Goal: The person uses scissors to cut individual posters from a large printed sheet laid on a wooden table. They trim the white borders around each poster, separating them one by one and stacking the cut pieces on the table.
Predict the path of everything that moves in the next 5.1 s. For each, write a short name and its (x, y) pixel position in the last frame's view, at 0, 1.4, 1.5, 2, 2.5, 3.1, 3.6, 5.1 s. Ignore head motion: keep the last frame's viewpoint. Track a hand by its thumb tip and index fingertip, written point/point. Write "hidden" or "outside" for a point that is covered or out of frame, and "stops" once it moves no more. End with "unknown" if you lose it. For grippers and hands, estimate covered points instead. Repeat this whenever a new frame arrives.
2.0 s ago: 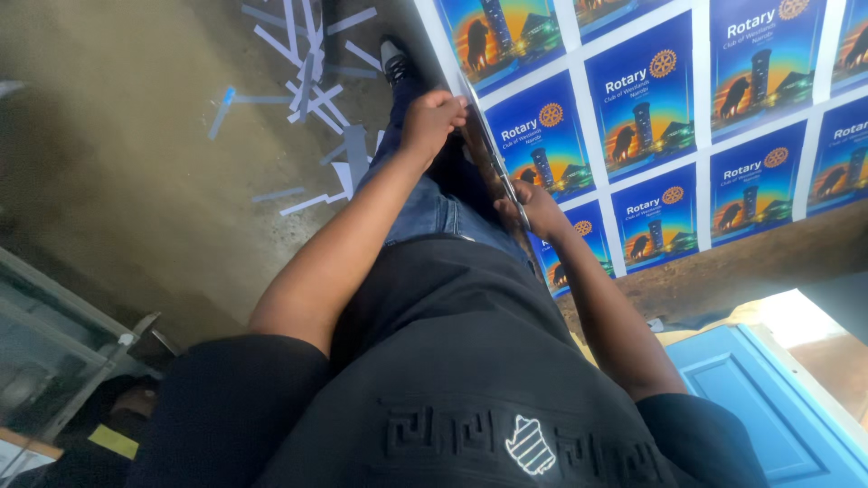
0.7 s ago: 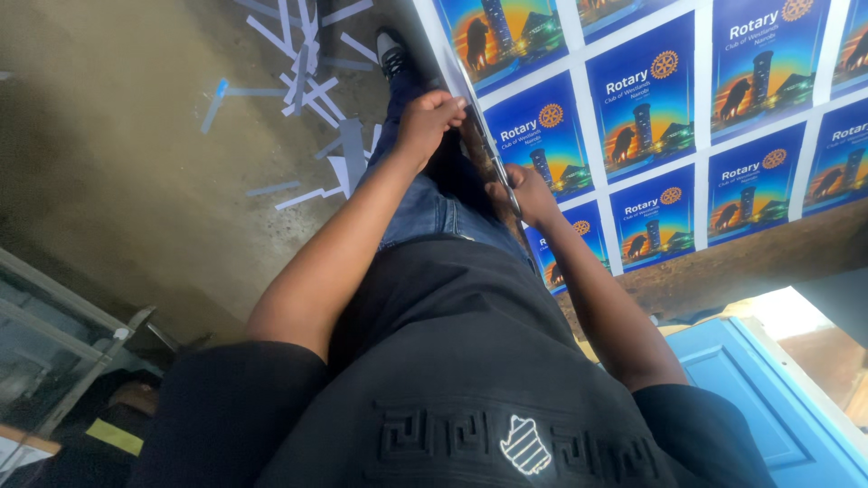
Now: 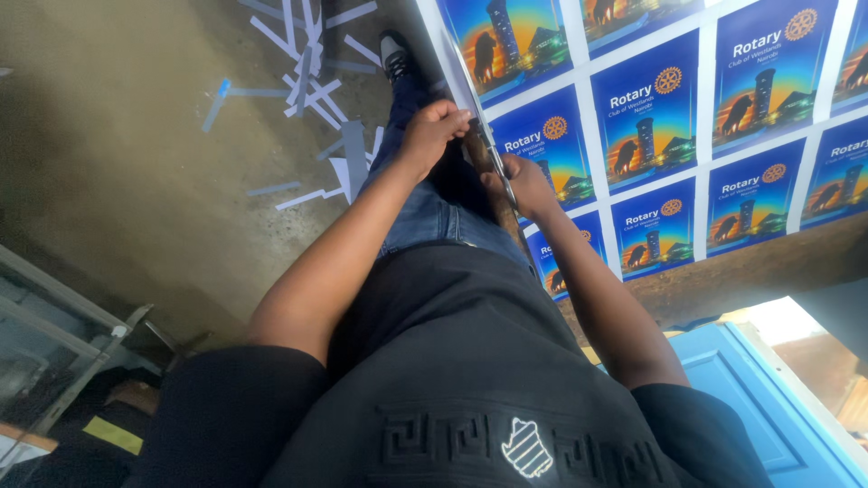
long metal scissors: (491, 146) (479, 114) (477, 113) (475, 105) (470, 90) (467, 80) (463, 75) (533, 255)
white paper border strip: (450, 62) (443, 49) (440, 48) (438, 46) (436, 42) (436, 43) (432, 41) (489, 241)
left hand: (471, 113)/(466, 122) (470, 116)/(464, 126) (469, 115)/(465, 126) (469, 116)/(464, 128) (467, 116)/(461, 125) (467, 114)/(466, 123) (475, 121)/(473, 126) (403, 234)/(405, 224)
right hand: (477, 179)/(494, 178) (464, 144)/(480, 143) (462, 145)/(478, 144) (458, 134)/(474, 135) (450, 117)/(474, 122) (450, 105)/(470, 110) (451, 100)/(470, 104) (524, 285)/(538, 284)

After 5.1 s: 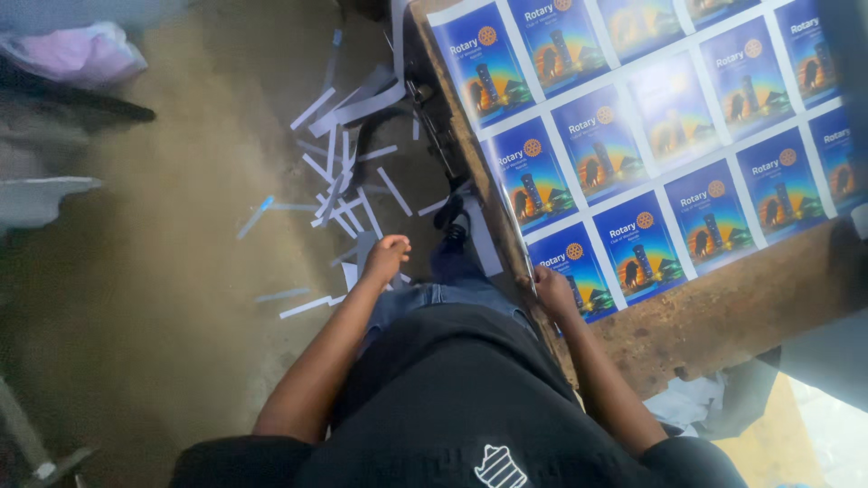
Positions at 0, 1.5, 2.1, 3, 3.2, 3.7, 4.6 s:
long metal scissors: (522, 249) (656, 377) (674, 372) (622, 378) (629, 385) (620, 368) (616, 368)
large printed poster sheet: (665, 122) (689, 223) (691, 232) (685, 264) (688, 281) (678, 304) (677, 309)
left hand: (407, 242)/(409, 240) (542, 284)/(536, 283) (540, 295)/(532, 295) (540, 321)/(528, 314) (554, 333)/(543, 331) (551, 334)/(542, 336) (554, 336)/(545, 342)
right hand: (518, 278)/(532, 285) (641, 415)/(650, 422) (662, 409)/(669, 417) (622, 420)/(630, 424) (631, 421)/(638, 427) (621, 401)/(631, 405) (615, 398)/(624, 400)

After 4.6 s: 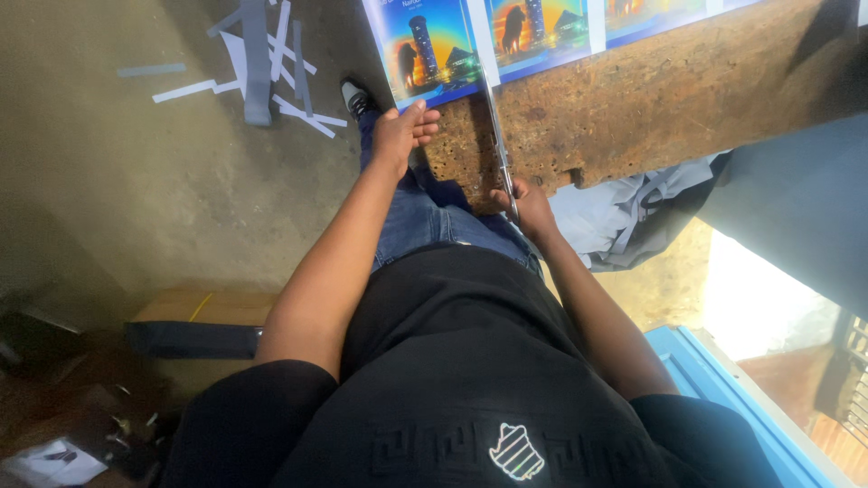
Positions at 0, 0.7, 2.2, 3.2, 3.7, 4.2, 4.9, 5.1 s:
long metal scissors: (500, 155) (498, 150) (493, 128) (484, 89) (482, 72) (479, 53) (475, 40) (474, 40)
large printed poster sheet: (576, 24) (586, 10) (587, 7) outside outside stops
right hand: (490, 191)/(502, 197) (487, 193)/(501, 197) (481, 158)/(494, 165) (463, 117)/(487, 131) (461, 104)/(483, 115) (457, 80)/(479, 94) (448, 64)/(477, 83) (448, 63)/(480, 82)

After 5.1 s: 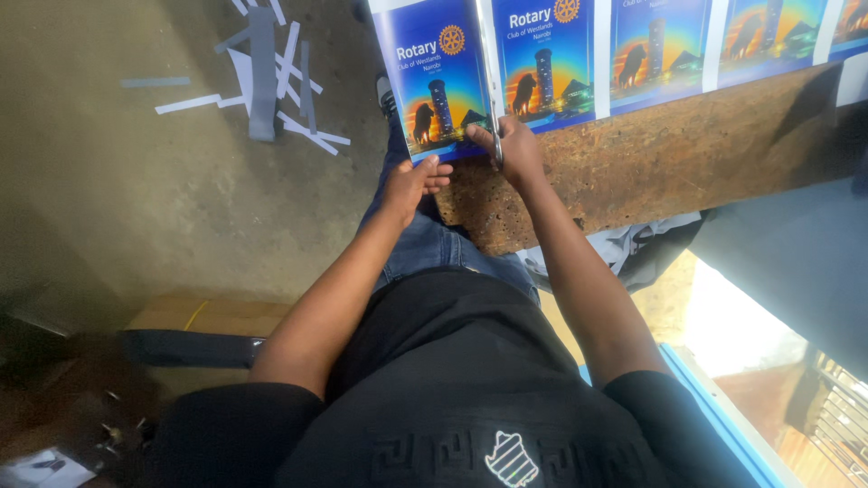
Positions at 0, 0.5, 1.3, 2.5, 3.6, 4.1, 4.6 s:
long metal scissors: (491, 107) (492, 105) (494, 114) (491, 121) (490, 109) (485, 66) (483, 62)
large printed poster sheet: (617, 52) (617, 47) (635, 47) outside outside outside outside
left hand: (437, 154)/(440, 163) (435, 153)/(439, 161) (438, 159)/(437, 163) outside/(395, 13) outside outside outside
right hand: (466, 127)/(494, 143) (462, 123)/(490, 139) (465, 133)/(492, 148) (470, 163)/(487, 182) (474, 149)/(494, 160) (468, 100)/(485, 112) (463, 92)/(482, 104)

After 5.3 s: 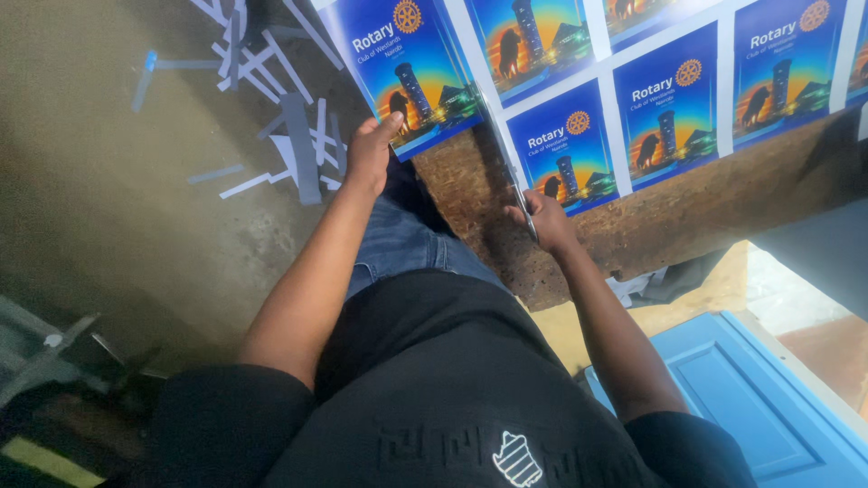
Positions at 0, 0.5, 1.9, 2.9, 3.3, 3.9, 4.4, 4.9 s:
long metal scissors: (511, 179) (511, 174) (498, 143) (494, 126) (487, 107) (480, 94) (481, 93) (475, 78)
large printed poster sheet: (662, 70) (660, 71) (655, 63) (652, 61) stops
right hand: (502, 212)/(519, 214) (504, 212)/(520, 215) (486, 176)/(507, 182) (474, 154)/(503, 165) (466, 136)/(495, 148) (459, 121)/(486, 130) (458, 123)/(488, 129) (449, 107)/(481, 118)

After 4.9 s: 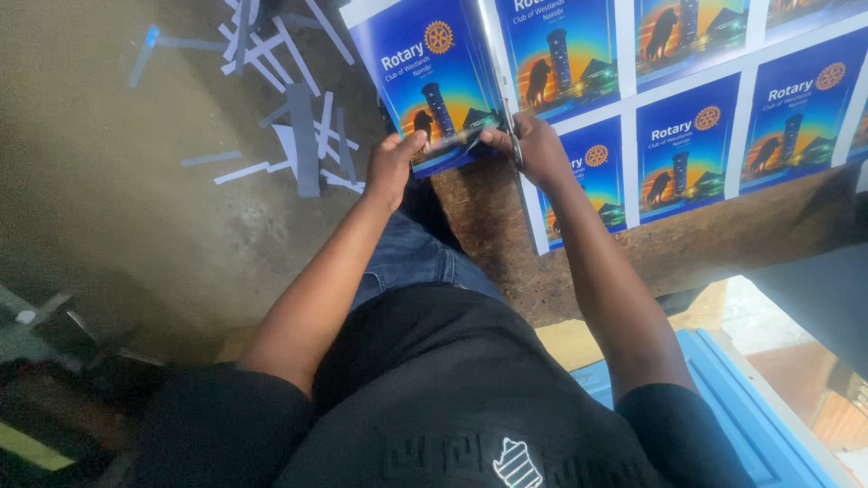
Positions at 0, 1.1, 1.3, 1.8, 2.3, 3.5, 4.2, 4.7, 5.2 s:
long metal scissors: (505, 107) (501, 97) (506, 117) (530, 212) (509, 186) (488, 100) (487, 64) (486, 55) (488, 69)
large printed poster sheet: (674, 98) (675, 96) (678, 93) (699, 61) (699, 61) outside (677, 7) (681, 3) outside
cut blue Rotary posters: (431, 87) (428, 85) (427, 88) (409, 113) outside outside outside outside outside
left hand: (432, 129)/(427, 136) (429, 129)/(425, 135) (431, 127)/(427, 129) (401, 169)/(396, 165) outside outside outside outside outside
right hand: (477, 134)/(505, 145) (473, 122)/(506, 135) (478, 144)/(506, 154) (512, 250)/(537, 253) (487, 221)/(516, 235) (471, 145)/(490, 161) (465, 94)/(486, 104) (463, 94)/(484, 105) (474, 105)/(489, 111)

